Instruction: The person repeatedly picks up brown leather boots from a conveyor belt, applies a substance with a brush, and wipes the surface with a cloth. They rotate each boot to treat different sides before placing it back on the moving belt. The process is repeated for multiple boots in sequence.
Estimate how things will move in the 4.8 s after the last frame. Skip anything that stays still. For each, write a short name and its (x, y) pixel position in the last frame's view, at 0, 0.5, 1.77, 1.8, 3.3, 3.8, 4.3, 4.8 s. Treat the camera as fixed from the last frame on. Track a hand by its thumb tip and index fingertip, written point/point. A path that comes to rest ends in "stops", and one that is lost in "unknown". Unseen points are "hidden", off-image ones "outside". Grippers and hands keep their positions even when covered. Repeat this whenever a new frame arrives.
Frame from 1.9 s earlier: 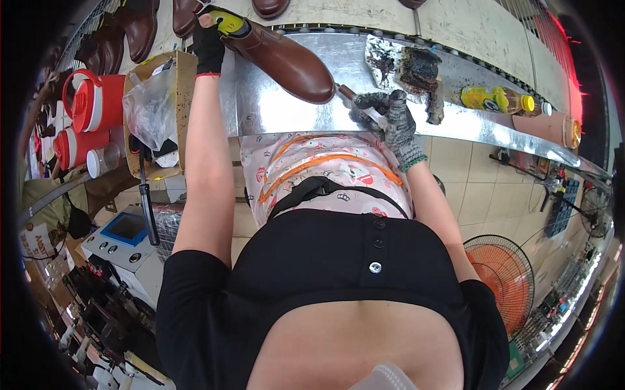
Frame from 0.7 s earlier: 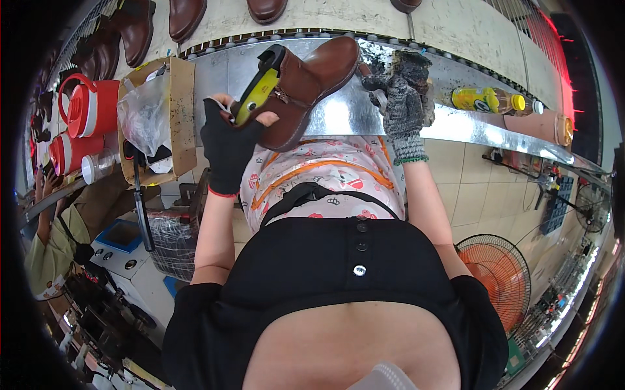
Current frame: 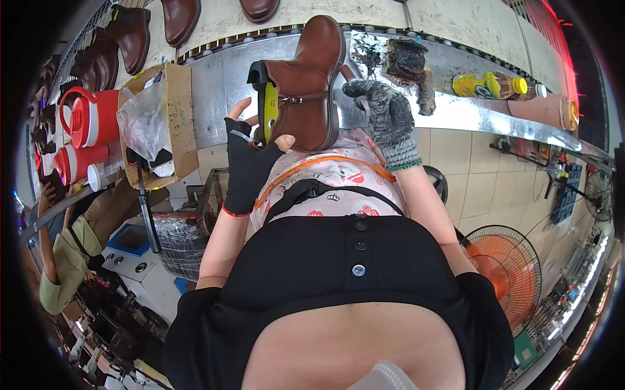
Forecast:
brown leather ankle boot: (303, 90) (296, 93) (307, 82) (307, 81) outside stops
syringe applicator with brown liquid: (355, 88) (353, 109) (387, 141) (387, 141) (402, 106) (408, 105) stops
left hand: (294, 137)/(251, 102) (281, 156)/(271, 125) (294, 125)/(297, 104) (292, 124)/(296, 104) (304, 50)/(295, 23) (309, 88)/(300, 62) (311, 78)/(301, 52) (329, 10)/outside
right hand: (362, 92)/(352, 89) (363, 103)/(346, 106) (395, 172)/(386, 159) (394, 172)/(385, 160) (385, 110)/(393, 102) (389, 109)/(398, 103) stops

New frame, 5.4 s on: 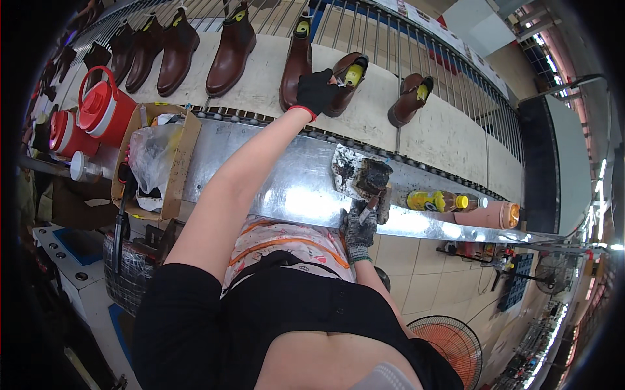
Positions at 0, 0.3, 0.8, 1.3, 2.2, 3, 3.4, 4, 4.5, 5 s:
brown leather ankle boot: (296, 64) (296, 64) (296, 64) (304, 60) (303, 73) (273, 160) (278, 166) (276, 165) (290, 168) (314, 185)
syringe applicator with brown liquid: (367, 211) (368, 211) (366, 210) (365, 212) (351, 212) (364, 210) (360, 221) (361, 210) (368, 207) (374, 192)
left hand: (334, 83)/(331, 83) (340, 78)/(338, 77) (345, 95)/(343, 92) (310, 85)/(293, 73) (307, 78)/(284, 68) (273, 173)/(252, 153) (248, 137)/(253, 126) (264, 74)/(284, 106) (193, 135)/(265, 153) (213, 159)/(285, 182)
right hand: (354, 209)/(362, 206) (354, 209)/(364, 203) (353, 209)/(356, 209) (350, 214)/(358, 207) (341, 212)/(347, 207) (351, 213)/(357, 208) (347, 225)/(351, 218) (351, 219)/(361, 204) (365, 227)/(364, 218) (367, 237)/(371, 209)

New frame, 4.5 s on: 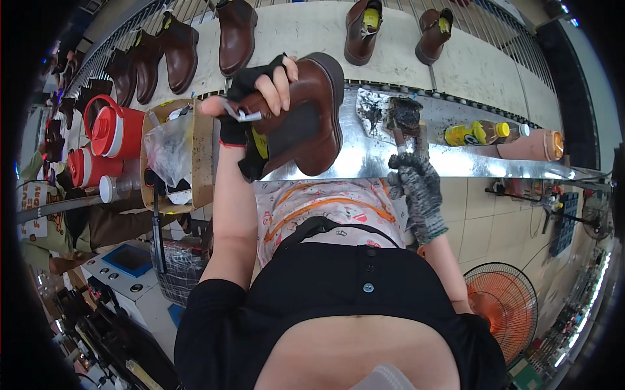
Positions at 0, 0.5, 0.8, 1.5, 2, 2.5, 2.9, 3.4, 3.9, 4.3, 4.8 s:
brown leather ankle boot: (293, 117) (316, 125) (319, 127) (319, 122) (293, 111) (278, 105) (272, 102) (276, 103) (282, 104) (287, 107) (294, 117)
syringe applicator with brown liquid: (401, 148) (397, 125) (391, 122) (389, 119) (359, 115) (335, 123) (343, 136) (352, 148) (359, 148) (377, 140) (380, 133)
left hand: (188, 116)/(270, 112) (208, 131)/(296, 135) (210, 137)/(297, 134) (214, 127)/(300, 129) (192, 89)/(266, 101) (186, 80)/(234, 84) (185, 73)/(232, 73) (186, 65)/(232, 62) (229, 59)/(235, 59) (238, 73)/(217, 64) (255, 102)/(220, 100)
right hand: (403, 171)/(399, 162) (400, 178)/(398, 145) (402, 172)/(397, 139) (396, 168)/(392, 135) (381, 144)/(365, 131) (356, 136)/(337, 134) (353, 143)/(344, 144) (352, 152)/(345, 147) (388, 131)/(357, 143) (395, 124)/(377, 131) (387, 124)/(379, 125)

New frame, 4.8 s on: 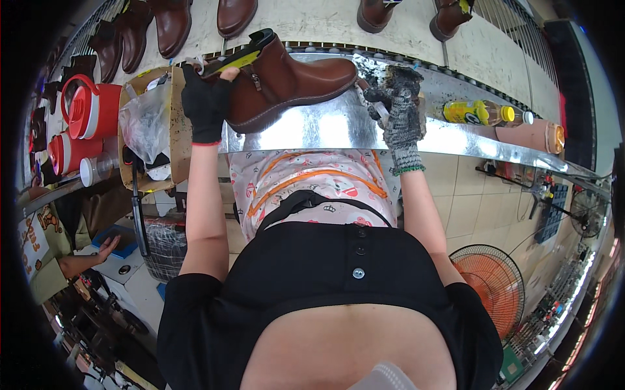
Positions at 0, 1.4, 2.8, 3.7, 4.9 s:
brown leather ankle boot: (281, 82) (296, 108) (313, 91) outside outside
syringe applicator with brown liquid: (375, 102) (347, 126) (392, 160) (401, 130) (401, 130)
left hand: (238, 66)/(200, 66) (265, 153)/(259, 129) (284, 118)/(298, 109) outside (370, 91)/(370, 68)
right hand: (384, 93)/(374, 93) (348, 129)/(339, 124) (399, 178)/(393, 171) (380, 132)/(388, 124) (382, 133)/(389, 124)

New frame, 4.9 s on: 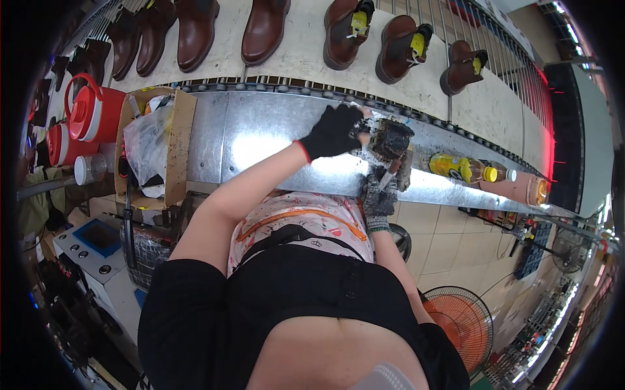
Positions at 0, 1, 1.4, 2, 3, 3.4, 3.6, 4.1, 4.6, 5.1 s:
syringe applicator with brown liquid: (388, 176) (388, 175) (388, 176) (383, 172) hidden hidden hidden hidden (365, 160) (353, 169)
left hand: (362, 140)/(366, 116) (344, 73)/(335, 50) (340, 70)/(337, 49) (360, 138)/(345, 151) (349, 129)/(349, 136) (347, 130)/(351, 139) (347, 132)/(350, 138) (349, 134)/(351, 142) (352, 127)/(354, 136) (354, 132)/(348, 129)
right hand: (368, 178)/(377, 169) (368, 177)/(374, 170) (368, 179)/(377, 171) (374, 175)/(387, 167) (358, 154)/(365, 146) (355, 157)/(360, 151) (353, 160)/(357, 154) (354, 171)/(354, 168) (352, 169)/(353, 175) (342, 182)/(347, 184)

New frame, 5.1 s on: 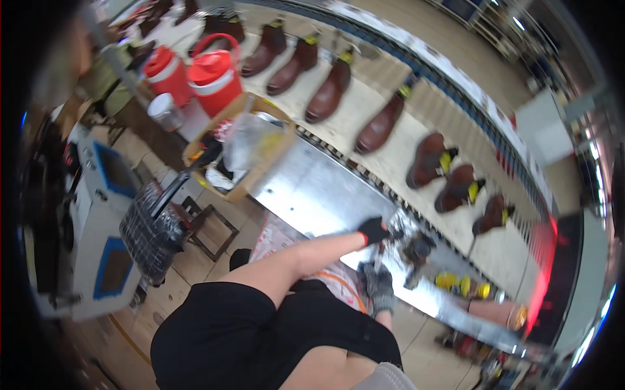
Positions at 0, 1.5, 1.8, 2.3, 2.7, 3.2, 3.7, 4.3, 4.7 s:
syringe applicator with brown liquid: (378, 259) (372, 239) (372, 237) (372, 236) (371, 236) (369, 236) (371, 237) (374, 251) (392, 270)
left hand: (388, 233)/(385, 229) (386, 213)/(384, 213) (379, 214)/(377, 211) (378, 213)/(378, 208) (374, 212)/(375, 209) (381, 198)/(376, 201) (377, 213)/(375, 211) (381, 225)/(388, 216) (377, 233)/(376, 229)
right hand: (366, 266)/(366, 270) (362, 243)/(371, 233) (363, 243)/(374, 228) (362, 243)/(377, 224) (363, 243)/(370, 235) (361, 241)/(367, 237) (362, 243)/(371, 231) (361, 254)/(367, 248) (378, 271)/(376, 271)

